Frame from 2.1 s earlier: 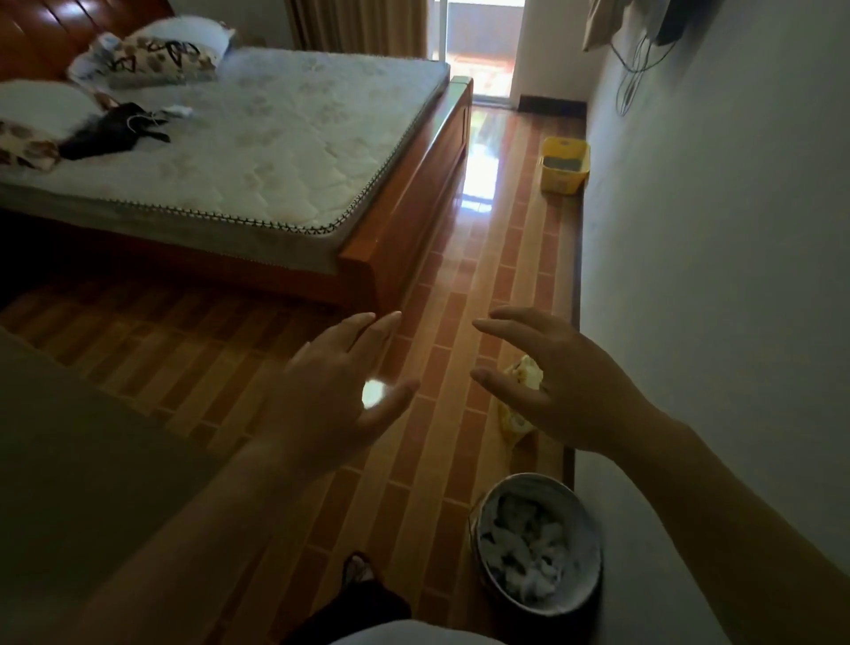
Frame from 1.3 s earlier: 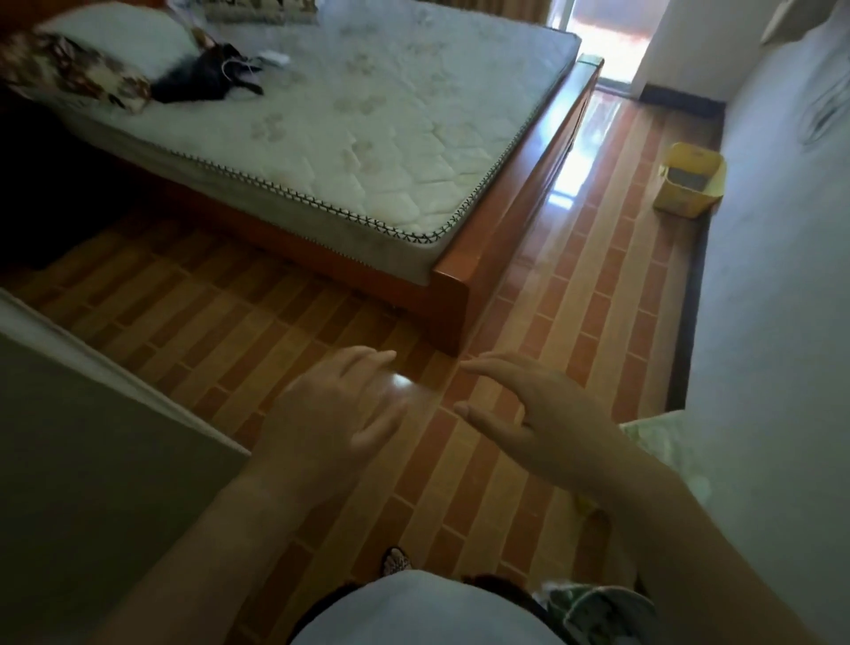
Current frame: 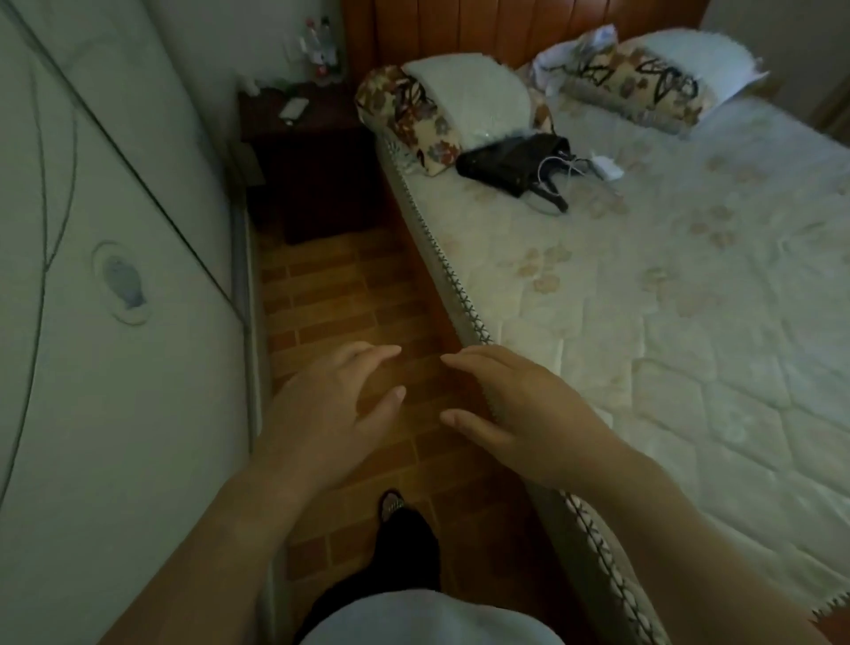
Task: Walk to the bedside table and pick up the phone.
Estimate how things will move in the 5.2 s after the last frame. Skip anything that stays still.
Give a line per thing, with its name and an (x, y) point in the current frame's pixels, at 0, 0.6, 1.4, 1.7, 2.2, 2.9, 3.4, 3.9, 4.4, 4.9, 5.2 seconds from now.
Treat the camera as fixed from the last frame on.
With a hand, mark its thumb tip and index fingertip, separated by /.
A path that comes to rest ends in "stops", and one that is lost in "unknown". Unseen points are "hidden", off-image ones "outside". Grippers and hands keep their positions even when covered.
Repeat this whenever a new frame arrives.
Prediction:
pale green smartphone: (294, 109) (294, 109) (294, 109) (294, 109) (294, 109) (294, 109) (292, 111) (297, 114) (299, 118) (300, 86) (301, 38)
left hand: (405, 387)/(402, 340) (345, 137)/(343, 120) (315, 33)/(310, 25) (278, 9)/(274, 3) (267, 11)/(263, 7) (272, 57)/(266, 59) (276, 102)/(271, 103) (277, 106)/(273, 106) (282, 111)/(278, 112) (277, 77)/(272, 76) (274, 26)/(270, 23)
right hand: (439, 413)/(433, 350) (376, 135)/(373, 115) (334, 25)/(329, 19) outside outside (292, 58)/(287, 55) (292, 113)/(281, 108) (295, 116)/(287, 109) (299, 119)/(289, 111) (295, 83)/(297, 82) (295, 32)/(301, 31)

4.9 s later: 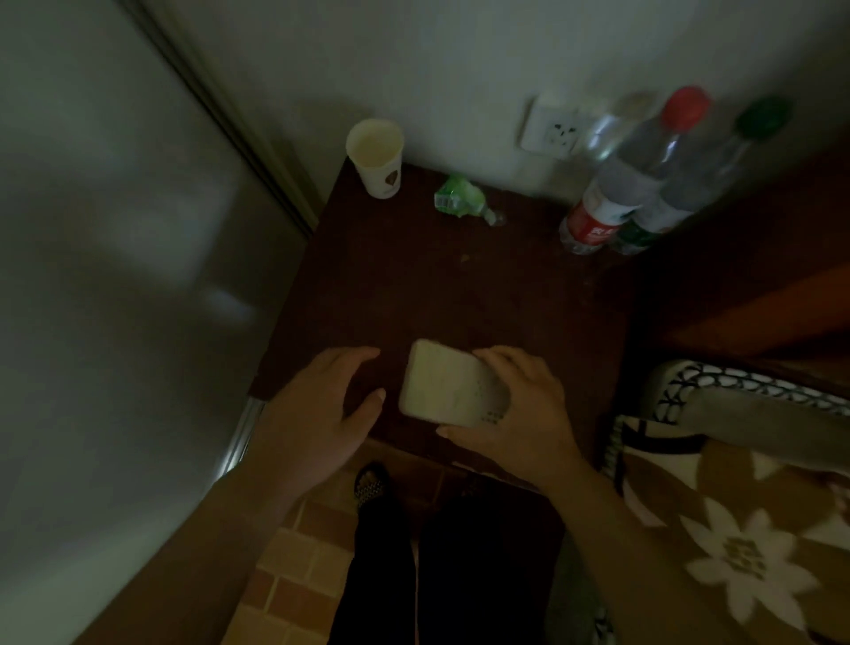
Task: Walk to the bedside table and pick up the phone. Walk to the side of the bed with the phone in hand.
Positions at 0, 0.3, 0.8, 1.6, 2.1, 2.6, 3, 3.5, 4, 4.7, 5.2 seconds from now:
pale green smartphone: (465, 390) (555, 435) outside hidden hidden hidden hidden hidden hidden hidden hidden
left hand: (384, 389)/(381, 342) (428, 377)/(430, 294) unknown
right hand: (436, 430)/(471, 352) (517, 515)/(584, 367) unknown

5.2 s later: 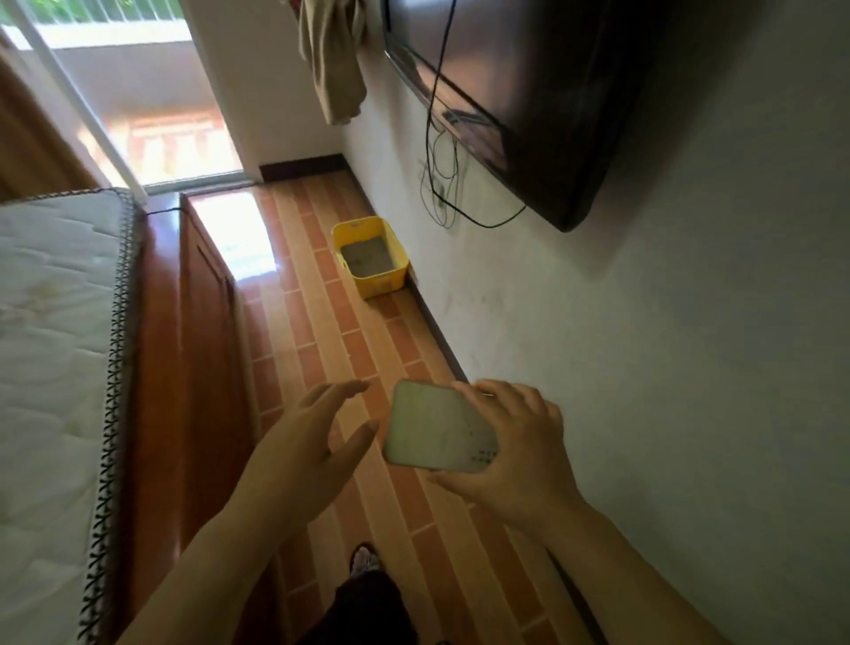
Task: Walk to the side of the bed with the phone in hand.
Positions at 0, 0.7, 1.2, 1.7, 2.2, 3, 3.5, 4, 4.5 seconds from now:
pale green smartphone: (444, 428) (253, 185) (254, 83) (178, 40) (164, 4) outside outside outside outside
left hand: (377, 426)/(373, 378) (209, 171)/(206, 165) (221, 78)/(218, 74) (154, 39)/(150, 37) (141, 9)/(136, 7) outside outside outside outside
right hand: (423, 466)/(452, 382) (242, 202)/(258, 165) (247, 91)/(258, 73) (176, 48)/(177, 32) (161, 11)/outside outside outside outside outside

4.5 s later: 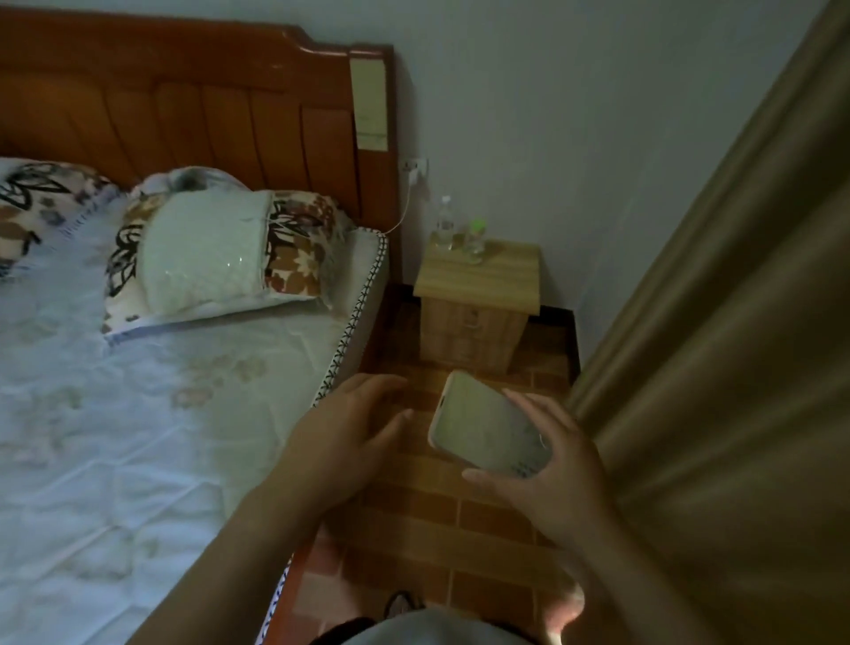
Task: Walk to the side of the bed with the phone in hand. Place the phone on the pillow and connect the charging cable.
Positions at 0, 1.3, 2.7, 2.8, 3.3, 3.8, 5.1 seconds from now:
pale green smartphone: (489, 427) (329, 164) (235, 199) (239, 201) (241, 198) (235, 197) (224, 212)
white charging cable: (401, 219) (401, 219) (401, 219) (401, 219) (401, 219) (401, 219) (295, 262)
left hand: (414, 412)/(413, 377) (299, 173)/(292, 169) (216, 194)/(206, 197) (216, 194)/(207, 196) (234, 199)/(219, 199) (230, 195)/(217, 196) (226, 220)/(207, 210)
right hand: (464, 479)/(506, 381) (326, 169)/(330, 157) (244, 203)/(219, 198) (247, 205)/(225, 199) (250, 195)/(250, 190) (256, 192)/(255, 191) (253, 224)/(257, 219)

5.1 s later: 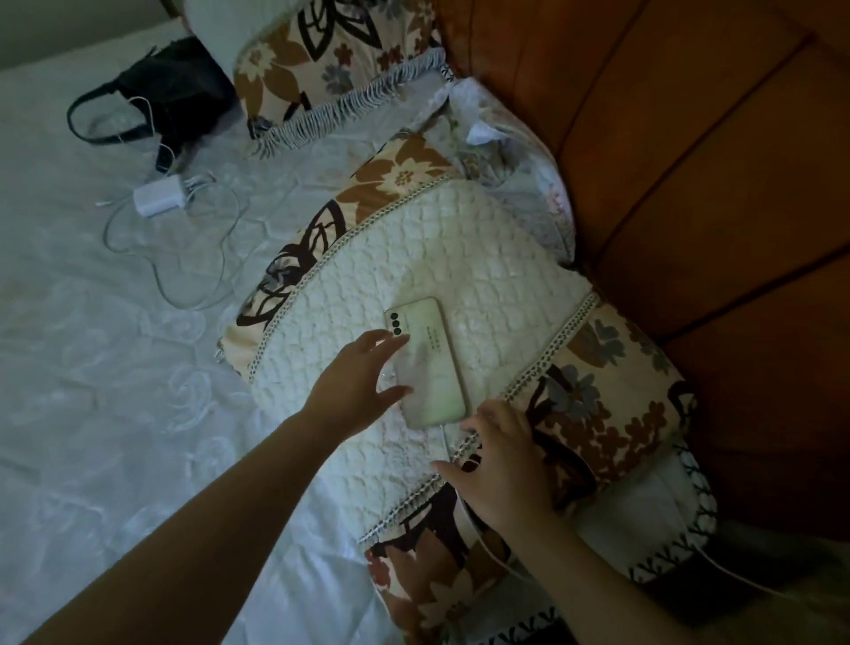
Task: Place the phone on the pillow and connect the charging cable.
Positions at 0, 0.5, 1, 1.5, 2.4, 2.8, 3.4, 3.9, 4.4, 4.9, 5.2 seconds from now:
pale green smartphone: (426, 362) (429, 360) (428, 359) (427, 362) (451, 328) (451, 328) (465, 397) (437, 483) (423, 520) (423, 518) (410, 509)
white charging cable: (467, 516) (541, 429) (568, 508) (514, 485) (532, 509) (523, 497) (594, 502) (583, 545) (550, 473) (554, 467) (542, 461)
left hand: (410, 390)/(405, 332) (433, 415)/(441, 358) (456, 404)/(466, 354) (434, 389)/(430, 338) (481, 382)/(476, 315) (483, 390)/(506, 320) (513, 455)/(489, 338) (509, 557)/(469, 399) (499, 603)/(458, 428) (495, 608)/(466, 430) (484, 601)/(455, 426)
right hand: (433, 462)/(463, 433) (558, 434)/(560, 441) (539, 397)/(536, 396) (520, 398)/(521, 395) (524, 419)/(524, 413) (520, 410)/(520, 408) (543, 404)/(537, 387) (515, 478)/(505, 462) (512, 511)/(499, 487) (513, 512)/(502, 475) (498, 505)/(494, 479)

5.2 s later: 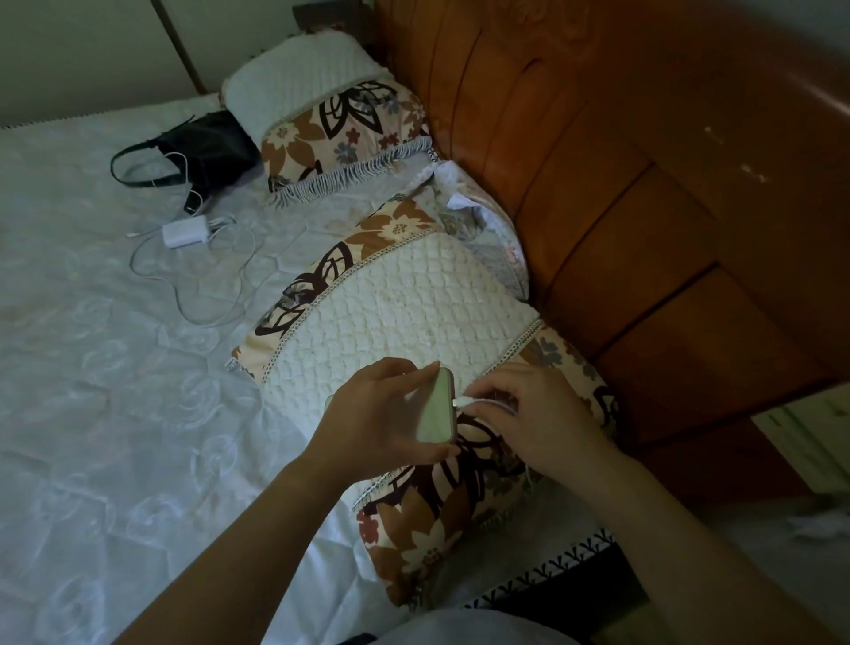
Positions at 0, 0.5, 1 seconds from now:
pale green smartphone: (412, 408) (400, 402) (411, 374)
white charging cable: (494, 404) (487, 398) (512, 399)
left hand: (455, 453)/(440, 365) (451, 448)/(439, 363) (457, 418)/(454, 345)
right hand: (464, 403)/(462, 390) (455, 396)/(453, 386) (492, 395)/(488, 385)

